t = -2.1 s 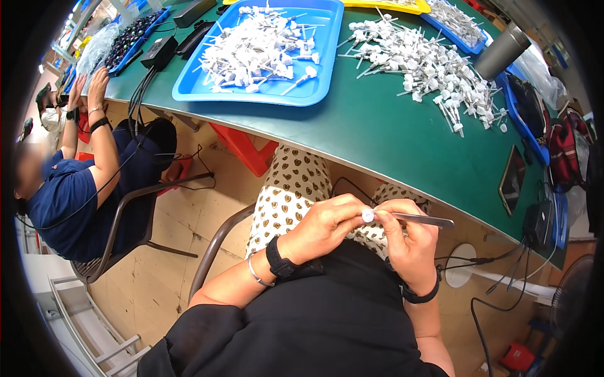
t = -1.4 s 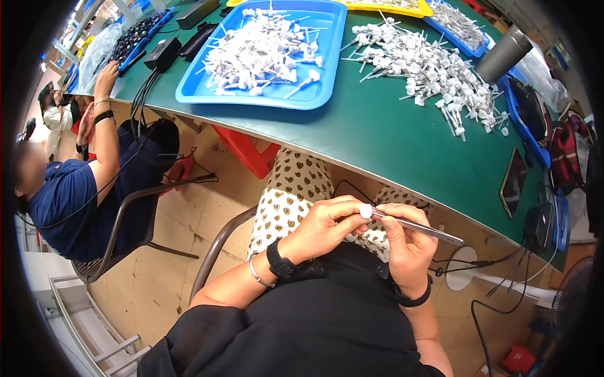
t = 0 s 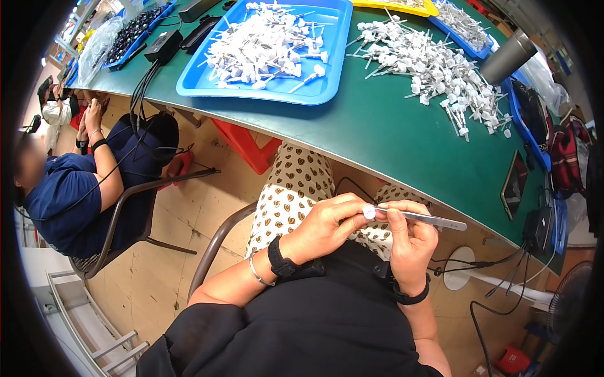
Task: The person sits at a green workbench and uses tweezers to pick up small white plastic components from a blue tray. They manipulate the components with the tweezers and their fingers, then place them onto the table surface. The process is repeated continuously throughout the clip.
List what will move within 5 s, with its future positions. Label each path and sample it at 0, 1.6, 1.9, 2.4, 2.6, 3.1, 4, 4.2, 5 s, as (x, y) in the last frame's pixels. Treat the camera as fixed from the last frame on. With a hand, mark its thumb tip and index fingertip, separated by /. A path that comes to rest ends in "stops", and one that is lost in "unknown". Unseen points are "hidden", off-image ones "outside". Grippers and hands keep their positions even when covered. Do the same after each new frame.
metal tweezers: (423, 218) (421, 220) (421, 219) (416, 225) (426, 223) (427, 225) (463, 218) (473, 217) (460, 213)
left hand: (368, 216)/(374, 210) (368, 219)/(373, 210) (368, 217)/(375, 210) (365, 217)/(372, 212) (368, 214)/(377, 211) (368, 217)/(378, 213) (340, 44)/(339, 22) (409, 89)/(418, 85) (416, 165)/(415, 161)
right hand: (390, 210)/(389, 204) (384, 212)/(385, 207) (384, 211)/(384, 209) (381, 214)/(382, 212) (391, 215)/(392, 208) (394, 217)/(395, 207) (444, 211)/(443, 201) (454, 207)/(454, 198) (450, 207)/(447, 197)

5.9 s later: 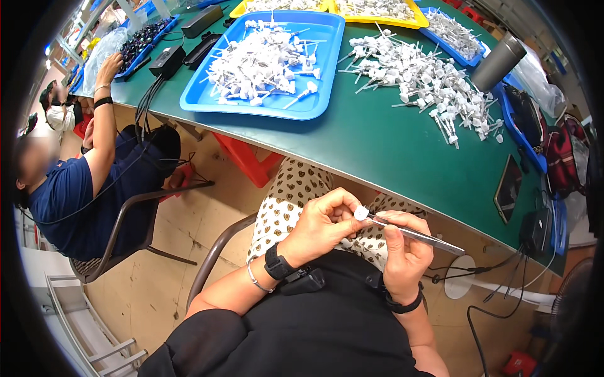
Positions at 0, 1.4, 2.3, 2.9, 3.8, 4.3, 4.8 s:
white plastic stemmed component: (361, 213) (367, 213) (369, 218) (368, 220) (367, 220) stops
left hand: (363, 220)/(358, 213) (366, 217)/(370, 211) (366, 221)/(371, 214) (368, 224)/(372, 218) stops
right hand: (384, 227)/(390, 217) (388, 215)/(389, 209) (388, 221)/(388, 216) (389, 222)/(389, 218) (389, 221)/(391, 215) (391, 223)/(390, 218) (381, 224)/(382, 219)

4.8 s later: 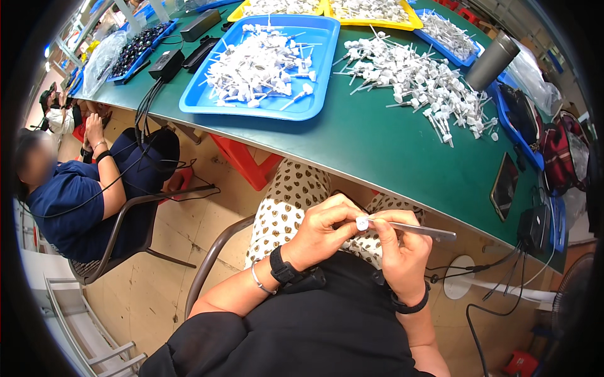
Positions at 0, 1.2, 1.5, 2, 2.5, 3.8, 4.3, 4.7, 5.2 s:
metal tweezers: (415, 229) (416, 232) (412, 233) (425, 225) (447, 222) (464, 217) (438, 219) (413, 228) (408, 233)
white plastic stemmed component: (362, 223) (363, 222) (362, 223) (356, 213) (349, 173) hidden hidden hidden hidden
white plastic stemmed component: hidden hidden hidden hidden hidden (435, 145) (367, 195) (355, 217) (359, 221)
left hand: (362, 224)/(366, 219) (364, 225)/(368, 220) (365, 226)/(367, 221) (357, 217)/(363, 214) (348, 178)/(356, 169) (431, 135)/(429, 147) (374, 207)/(379, 199) (359, 225)/(364, 216) (361, 225)/(362, 220)
right hand: (377, 222)/(377, 218) (381, 223)/(382, 217) (375, 220)/(376, 219) (394, 217)/(396, 207) (426, 214)/(425, 205) (451, 207)/(444, 201) (429, 214)/(420, 208) (388, 224)/(389, 213) (376, 225)/(377, 218)

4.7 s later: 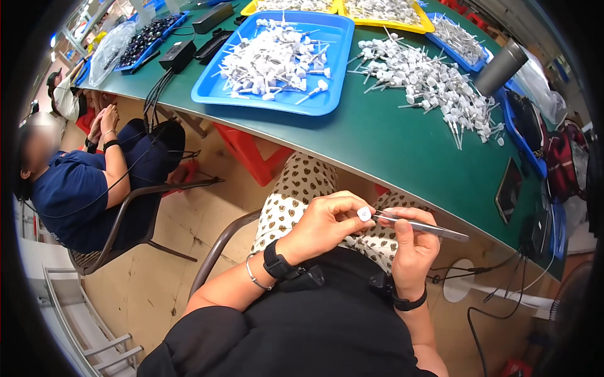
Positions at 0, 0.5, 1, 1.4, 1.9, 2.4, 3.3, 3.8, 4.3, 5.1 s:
left hand: (367, 222)/(373, 213) (370, 222)/(371, 217) (370, 224)/(371, 219) (369, 224)/(369, 222) (371, 225)/(372, 223) (370, 226)/(369, 225) stops
right hand: (397, 221)/(398, 211) (385, 222)/(386, 215) (384, 220)/(385, 214) (383, 221)/(382, 217) (385, 221)/(387, 216) (385, 222)/(384, 217) (385, 220)/(384, 216) (378, 221)/(380, 219) stops

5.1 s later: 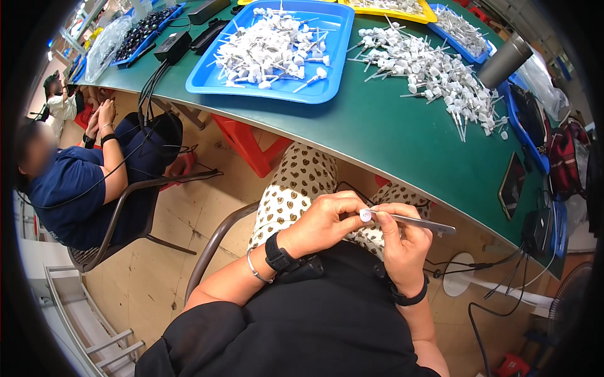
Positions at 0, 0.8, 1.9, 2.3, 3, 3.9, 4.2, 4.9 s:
metal tweezers: (415, 221) (416, 220) (426, 217) (461, 222) (479, 227) (432, 220) (424, 226) (423, 227)
white plastic stemmed component: (365, 215) (366, 217) (358, 211) (276, 22) hidden hidden hidden hidden
left hand: (369, 219)/(367, 218) (370, 220)/(366, 220) (363, 215)/(366, 214) (284, 36)/(285, 19) (445, 122)/(440, 113) (368, 205)/(375, 192) (367, 211)/(367, 204) (369, 213)/(368, 206)
right hand: (379, 214)/(381, 210) (380, 213)/(380, 210) (396, 212)/(398, 204) (441, 210)/(439, 201) (457, 215)/(458, 205) (406, 215)/(407, 202) (392, 217)/(397, 206) (392, 214)/(393, 207)

